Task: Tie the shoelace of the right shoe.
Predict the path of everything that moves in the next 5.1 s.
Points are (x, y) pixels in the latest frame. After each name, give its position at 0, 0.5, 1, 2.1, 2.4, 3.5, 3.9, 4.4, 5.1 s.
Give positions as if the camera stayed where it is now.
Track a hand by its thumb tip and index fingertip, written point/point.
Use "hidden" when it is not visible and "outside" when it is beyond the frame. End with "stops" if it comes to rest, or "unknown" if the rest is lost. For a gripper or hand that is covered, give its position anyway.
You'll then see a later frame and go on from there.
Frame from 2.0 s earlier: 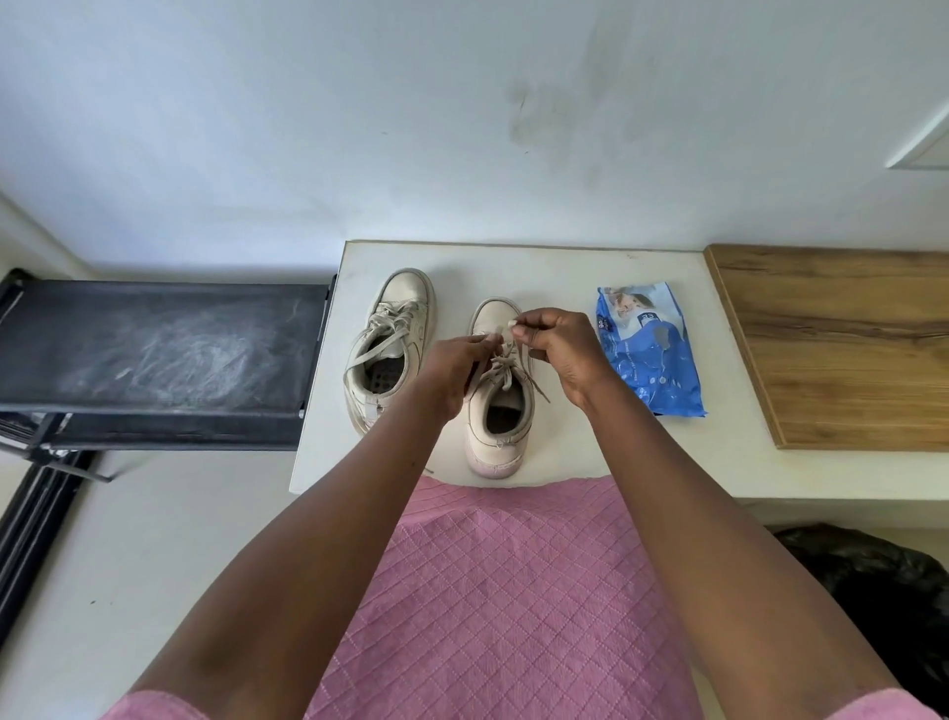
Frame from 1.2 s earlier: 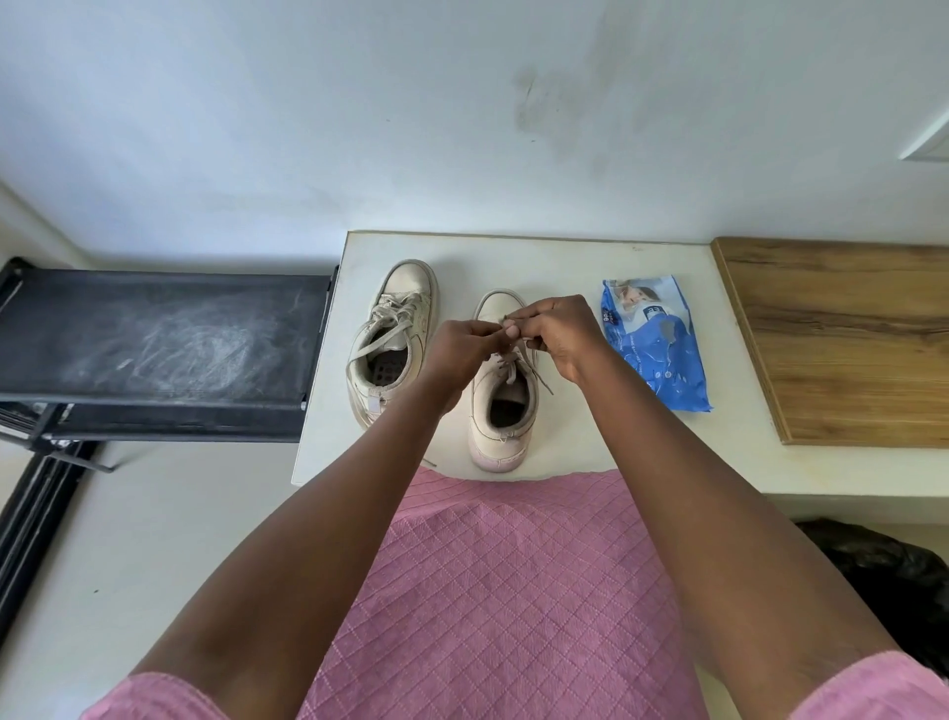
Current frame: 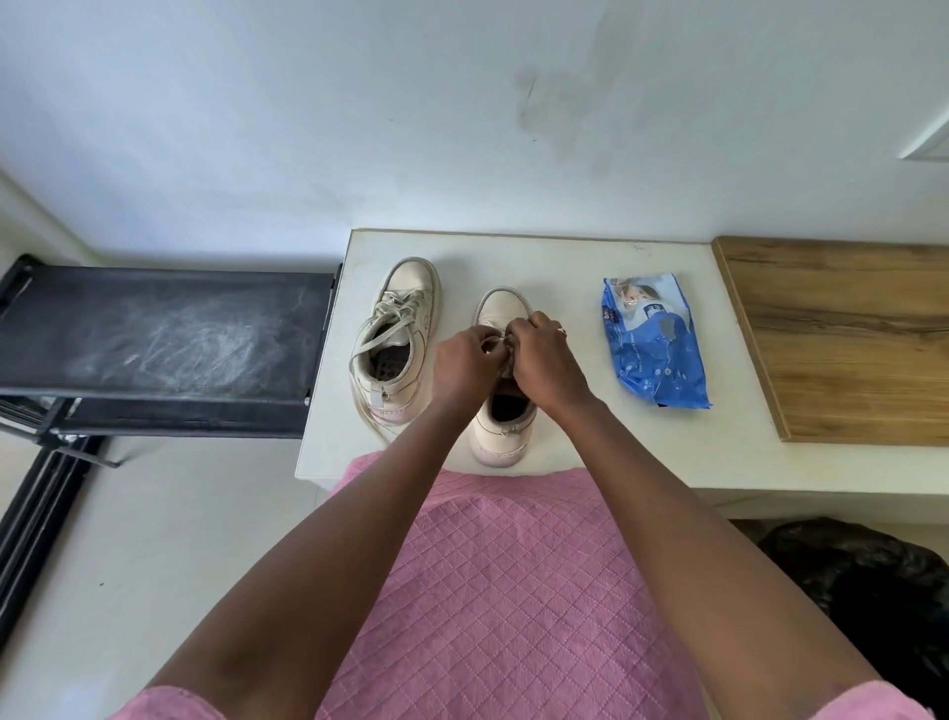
left hand: (501, 339)/(496, 335) (502, 343)/(505, 354) (515, 331)/(510, 359) (505, 351)/(515, 353) (511, 347)/(509, 349) (482, 314)/(499, 307) (506, 325)/(517, 331) (477, 335)/(496, 340) (468, 355)/(485, 354)
right hand: (519, 336)/(513, 335) (527, 336)/(513, 335) (526, 335)/(509, 337) (520, 330)/(512, 329) (522, 332)/(508, 336) (522, 340)/(507, 346) (523, 339)/(506, 343) (535, 341)/(528, 343) (551, 377)/(543, 357)

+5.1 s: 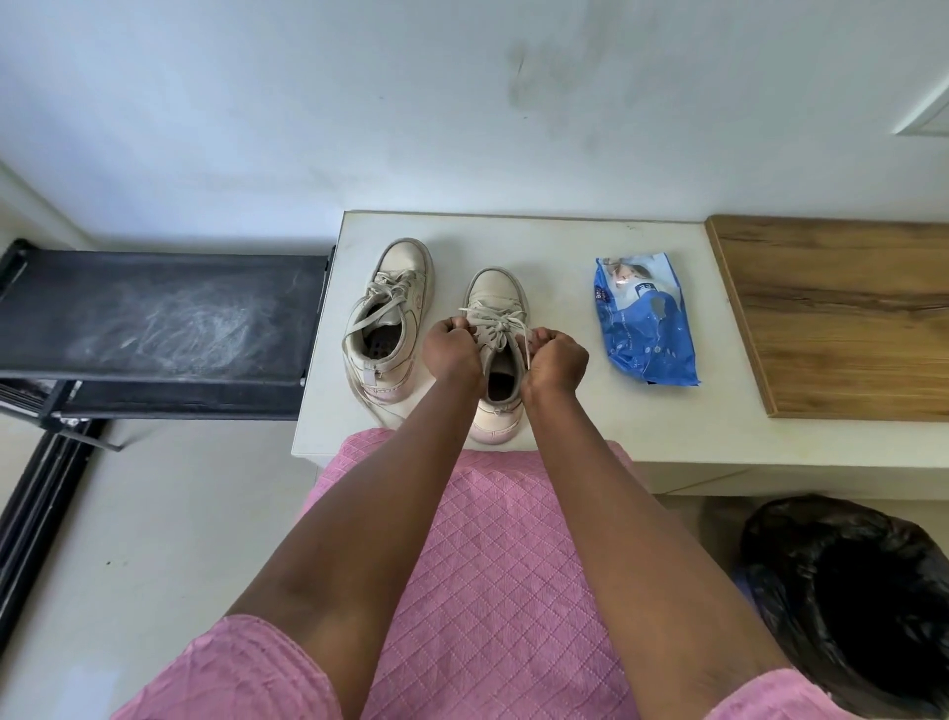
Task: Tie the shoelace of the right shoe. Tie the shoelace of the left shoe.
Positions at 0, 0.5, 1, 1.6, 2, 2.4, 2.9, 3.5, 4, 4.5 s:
cream lace-up sneaker: (498, 356) (501, 355) (533, 330) (534, 319) stops
cream lace-up sneaker: (389, 319) (389, 319) (389, 319) (382, 318) (405, 347) (409, 352) stops
left hand: (460, 334)/(477, 333) (468, 331)/(488, 329) (507, 310)/(524, 305) (374, 292)/(379, 292) (372, 304)/(384, 317) (397, 316)/(401, 309) (398, 312)/(405, 304) (396, 332)/(405, 317) (379, 326)/(402, 315) (395, 328)/(405, 316)
right hand: (542, 355)/(533, 335) (535, 331)/(515, 335) (570, 311)/(552, 311) (390, 318)/(401, 300) (433, 341)/(424, 332) (436, 309)/(428, 303) (427, 307)/(421, 299) (426, 313)/(415, 315) (446, 321)/(424, 311) (439, 313)/(431, 314)

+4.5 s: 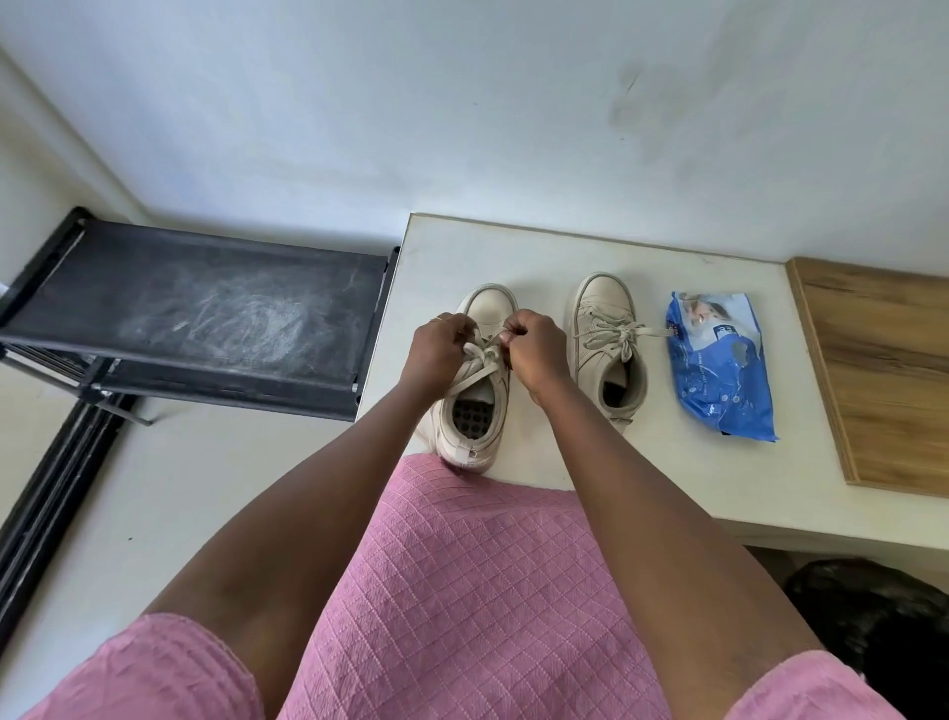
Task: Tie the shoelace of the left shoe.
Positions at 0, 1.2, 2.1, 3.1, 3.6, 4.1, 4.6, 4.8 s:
left hand: (461, 346)/(472, 334) (454, 339)/(469, 333) (462, 351)/(465, 342) (464, 359)/(468, 349) (453, 347)/(473, 341) (461, 366)/(468, 357) (450, 363)/(462, 349) (469, 370)/(474, 363)
right hand: (510, 336)/(502, 336) (504, 356)/(495, 342) (497, 355)/(497, 348) (507, 356)/(488, 352) (501, 372)/(493, 354) (515, 349)/(504, 343) (513, 364)/(498, 358) (520, 350)/(504, 342)

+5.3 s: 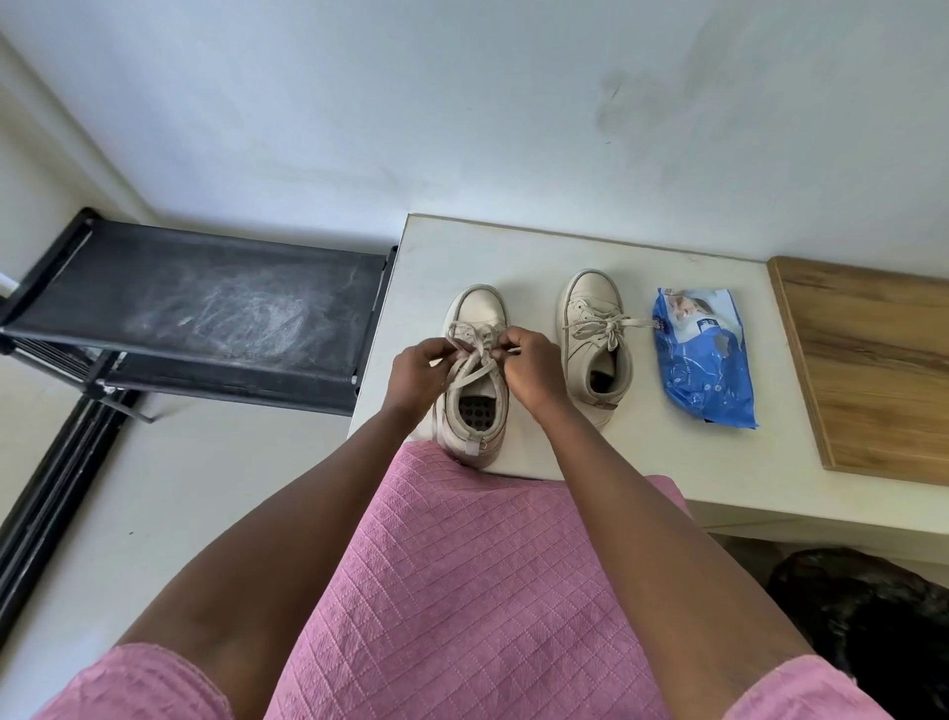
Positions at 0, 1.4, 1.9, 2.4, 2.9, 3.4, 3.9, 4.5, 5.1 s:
left hand: (460, 356)/(466, 353) (463, 337)/(473, 330) (455, 338)/(465, 325) (465, 353)/(467, 344) (467, 345)/(478, 346) (459, 350)/(461, 341) (459, 350)/(465, 343) (457, 354)/(458, 345) (474, 355)/(468, 344)
right hand: (499, 352)/(491, 349) (502, 328)/(488, 327) (507, 338)/(490, 332) (504, 334)/(493, 332) (503, 353)/(494, 342) (497, 355)/(488, 344) (500, 343)/(482, 342) (506, 373)/(491, 353) (507, 353)/(494, 346)

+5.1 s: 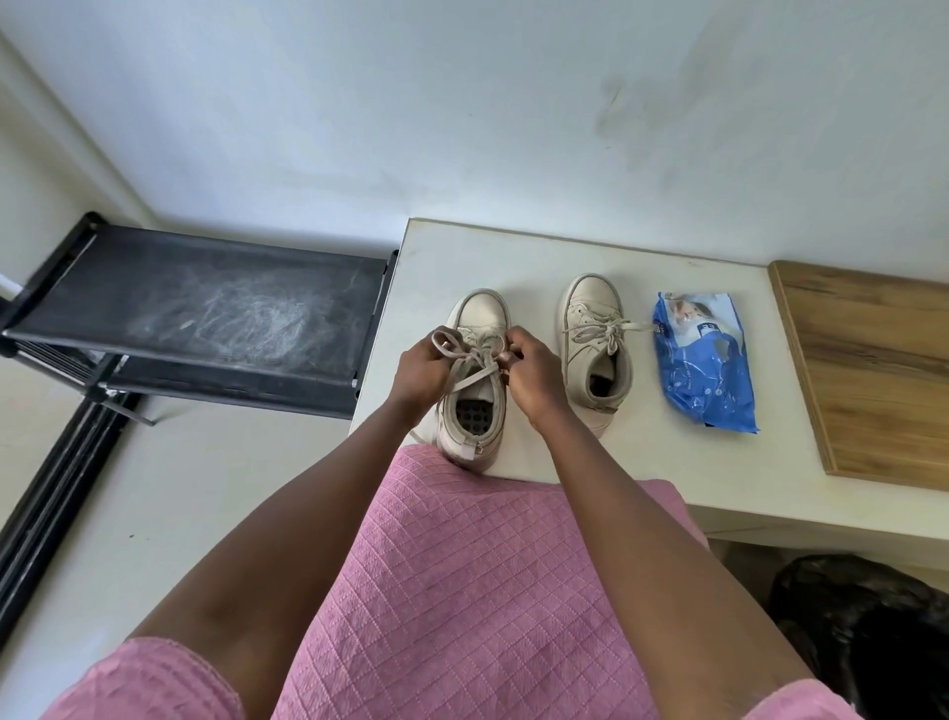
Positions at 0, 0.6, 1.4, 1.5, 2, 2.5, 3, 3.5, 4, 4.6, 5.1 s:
left hand: (473, 358)/(468, 348) (453, 331)/(457, 339) (361, 349)/(375, 346) (357, 345)/(368, 342) (343, 344)/(353, 344) (438, 339)/(464, 337) (420, 347)/(440, 343) (427, 336)/(422, 329) (449, 343)/(444, 342) (434, 297)/(438, 290) (366, 237)/(345, 219)
right hand: (507, 357)/(494, 350) (485, 350)/(488, 331) (557, 360)/(548, 343) (559, 364)/(545, 345) (658, 322)/(640, 315) (471, 352)/(473, 345) (514, 345)/(490, 349) (523, 359)/(522, 355) (473, 347)/(470, 349) (498, 302)/(479, 308) (564, 267)/(539, 284)

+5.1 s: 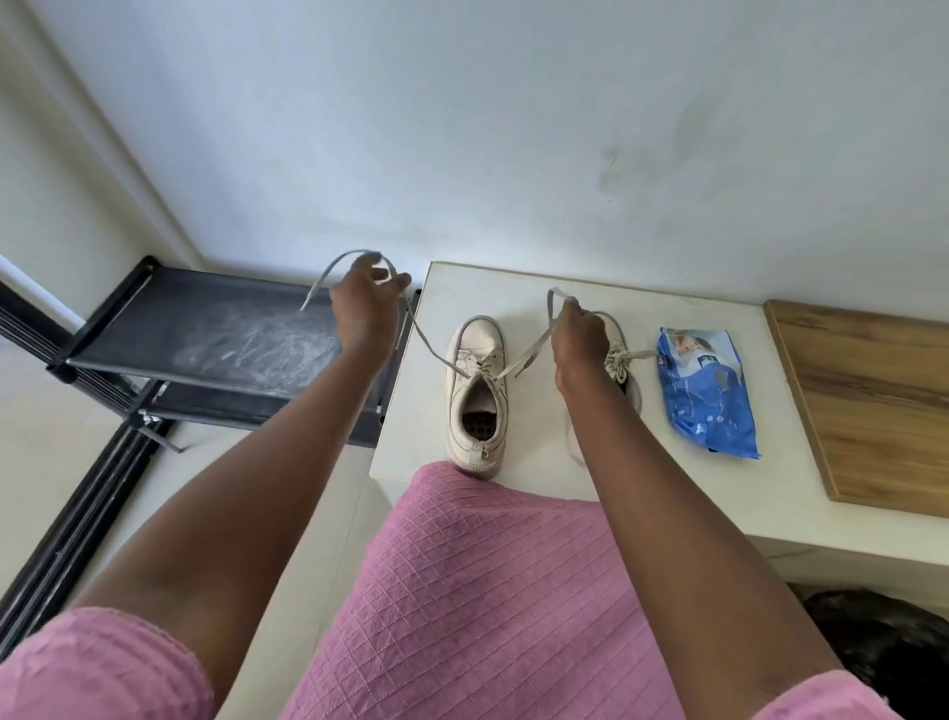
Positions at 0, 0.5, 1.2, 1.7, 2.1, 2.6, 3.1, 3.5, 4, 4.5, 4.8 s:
left hand: (400, 276)/(381, 261) (467, 370)/(460, 378) (471, 322)/(468, 316) (478, 269)/(481, 255) (482, 287)/(498, 277) (475, 264)/(471, 265) (474, 297)/(471, 268) (483, 282)/(496, 282) (421, 319)/(426, 332) (409, 380)/(424, 377) (475, 369)/(466, 364)
right hand: (573, 303)/(550, 317) (491, 369)/(498, 372) (489, 325)/(508, 311) (480, 242)/(493, 225) (467, 219)/(471, 180) (470, 259)/(495, 252) (490, 284)/(479, 301) (497, 308)/(488, 289) (599, 325)/(597, 322) (598, 349)/(584, 343) (491, 383)/(492, 371)

